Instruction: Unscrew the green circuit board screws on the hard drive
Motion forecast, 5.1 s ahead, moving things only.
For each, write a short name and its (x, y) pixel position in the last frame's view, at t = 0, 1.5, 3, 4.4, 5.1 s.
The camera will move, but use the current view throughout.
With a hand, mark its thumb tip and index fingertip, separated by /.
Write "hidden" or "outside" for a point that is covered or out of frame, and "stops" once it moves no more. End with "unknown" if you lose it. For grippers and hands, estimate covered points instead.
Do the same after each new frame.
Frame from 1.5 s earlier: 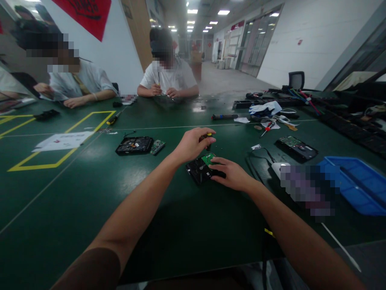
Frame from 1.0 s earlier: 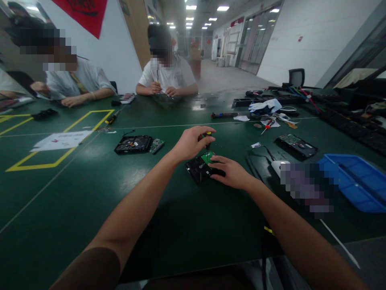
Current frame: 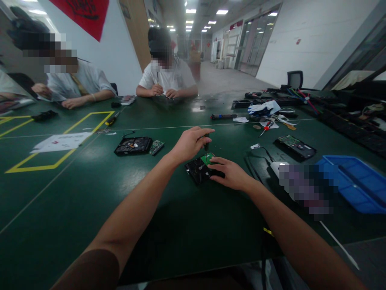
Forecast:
left hand: (210, 138)/(215, 131) (206, 137)/(212, 128) (213, 141)/(218, 135) (215, 139)/(217, 134) (219, 144)/(210, 139)

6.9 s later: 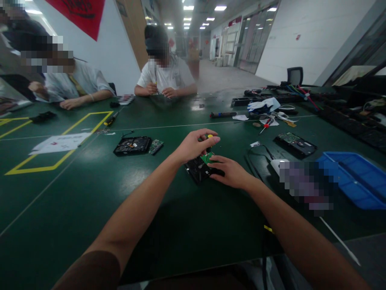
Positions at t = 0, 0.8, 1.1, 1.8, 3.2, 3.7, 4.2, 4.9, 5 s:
left hand: (219, 138)/(214, 141) (211, 138)/(209, 136) (211, 137)/(208, 136) (210, 138)/(208, 137) (216, 146)/(211, 131) (214, 142)/(215, 132) (212, 138)/(215, 129) stops

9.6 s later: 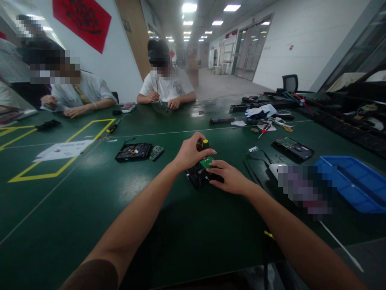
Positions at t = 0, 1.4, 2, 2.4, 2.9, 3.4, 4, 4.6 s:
left hand: (215, 151)/(206, 142) (213, 149)/(214, 137) (211, 148)/(215, 139) (213, 149)/(213, 139) (209, 146)/(215, 136) (209, 145)/(216, 136) (213, 149)/(215, 137) (215, 151)/(209, 142)

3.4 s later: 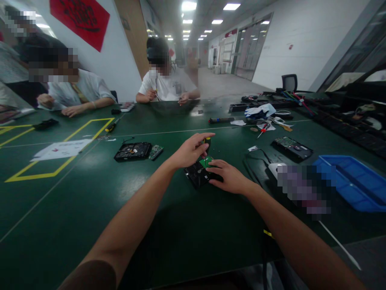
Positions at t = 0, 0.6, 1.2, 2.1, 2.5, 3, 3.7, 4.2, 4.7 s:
left hand: (209, 144)/(215, 136) (212, 148)/(214, 136) (214, 150)/(209, 142) (213, 151)/(209, 143) (213, 151)/(208, 141) (214, 153)/(210, 144) (212, 149)/(212, 141) (213, 151)/(209, 144) (213, 151)/(214, 142)

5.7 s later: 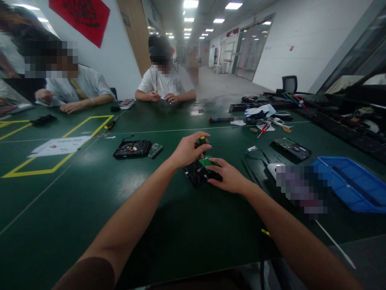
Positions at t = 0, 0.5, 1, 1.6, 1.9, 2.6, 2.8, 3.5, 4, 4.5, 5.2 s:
right hand: (210, 181)/(206, 168) (210, 180)/(207, 166) (218, 163)/(214, 157) (226, 162)/(216, 159) (218, 165)/(212, 163) (209, 177)/(205, 169) stops

